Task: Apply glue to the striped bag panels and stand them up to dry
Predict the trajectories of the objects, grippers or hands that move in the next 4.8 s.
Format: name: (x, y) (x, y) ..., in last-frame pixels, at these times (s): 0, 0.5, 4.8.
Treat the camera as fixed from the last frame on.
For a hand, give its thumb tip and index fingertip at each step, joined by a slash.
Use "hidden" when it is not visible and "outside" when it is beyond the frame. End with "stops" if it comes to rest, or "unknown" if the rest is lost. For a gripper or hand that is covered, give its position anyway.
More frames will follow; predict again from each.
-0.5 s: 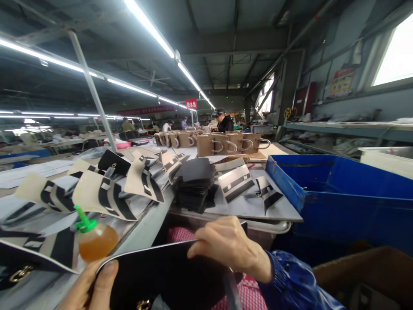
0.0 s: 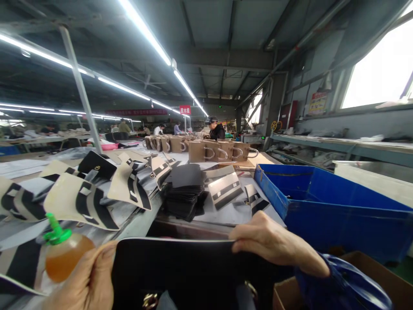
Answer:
black-lined bag panel with gold clasp: (187, 276) (294, 146) hidden
right hand: (233, 240)/(235, 245) (274, 149)/(273, 145) (227, 252)/(225, 257)

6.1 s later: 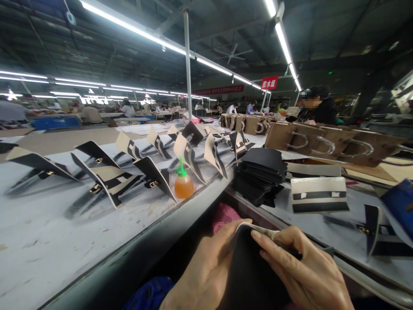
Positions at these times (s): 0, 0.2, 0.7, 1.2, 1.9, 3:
cream and black striped bag panel: (263, 232) (262, 231) (248, 225) (246, 226) (247, 231) (266, 241)
black lining sheet: (253, 276) (253, 276) (254, 277) (251, 279) (254, 286) (254, 282)
left hand: (249, 250)/(248, 224) (249, 244)/(251, 220) (254, 250)/(256, 218) (239, 242)/(248, 223) (242, 238)/(248, 247) (224, 236)/(230, 249)
right hand: (270, 245)/(250, 231) (270, 245)/(250, 232) (270, 244)/(250, 231) (268, 243)/(248, 228) (269, 252)/(255, 230) (282, 242)/(280, 237)

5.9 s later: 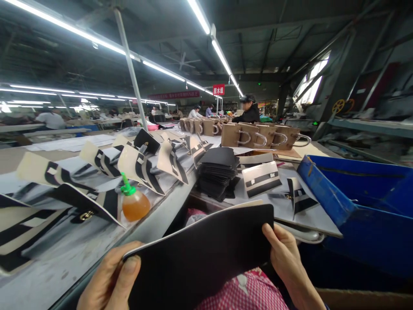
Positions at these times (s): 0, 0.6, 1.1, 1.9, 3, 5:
cream and black striped bag panel: (223, 211) (244, 207) (236, 210) (235, 221) (240, 224) (347, 159)
black lining sheet: (203, 258) (234, 248) (234, 252) (235, 255) (223, 255) (351, 164)
right hand: (261, 224)/(251, 227) (258, 228)/(255, 227) (255, 211)/(256, 219) (259, 221)/(263, 233) (256, 236)/(242, 230) (398, 147)/(406, 172)

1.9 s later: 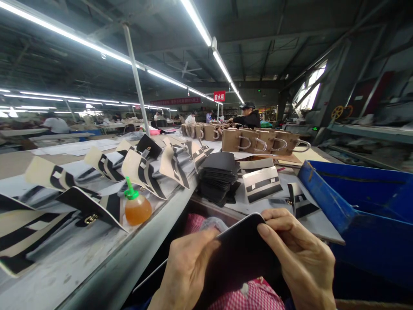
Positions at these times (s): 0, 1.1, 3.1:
cream and black striped bag panel: (236, 225) (240, 227) (343, 164)
black lining sheet: (236, 258) (224, 257) (348, 169)
left hand: (215, 240)/(226, 245) (201, 199)/(207, 214) (160, 225)/(161, 219)
right hand: (258, 225)/(263, 237) (255, 238)/(242, 233) (390, 154)/(400, 177)

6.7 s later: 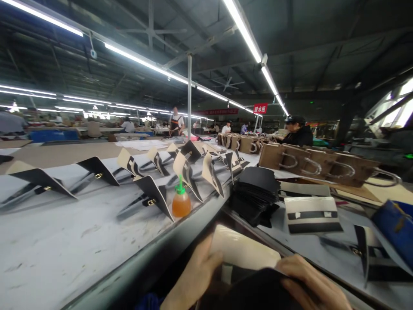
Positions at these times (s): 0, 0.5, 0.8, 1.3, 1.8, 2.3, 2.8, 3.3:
cream and black striped bag panel: (242, 254) (247, 243) (256, 246) (257, 249) (246, 246) (246, 247) (256, 257) (263, 264)
black lining sheet: hidden (253, 292) (253, 294) (253, 297) (254, 300) (253, 301) (254, 309) (255, 308)
left hand: (227, 255)/(233, 237) (240, 260)/(239, 234) (243, 278)/(244, 240) (244, 279)/(247, 240) (243, 275)/(246, 241) (235, 274)/(242, 248) (242, 265)/(250, 260) (225, 260)/(227, 258)

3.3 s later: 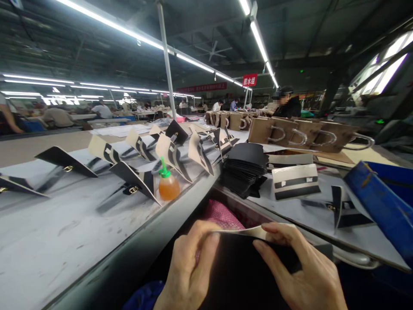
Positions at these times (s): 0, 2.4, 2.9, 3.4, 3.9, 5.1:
cream and black striped bag panel: (250, 232) (230, 242) (264, 220) (236, 214) (265, 213) (271, 215)
black lining sheet: (242, 274) (240, 279) (228, 251) (232, 251) (267, 248) (275, 253)
left hand: (212, 236)/(216, 233) (197, 246)/(208, 245) unknown
right hand: (262, 239)/(265, 230) (271, 235)/(260, 231) (321, 253)/(319, 260) (298, 237)/(285, 231) (302, 233)/(297, 234) (305, 220)/(304, 225)

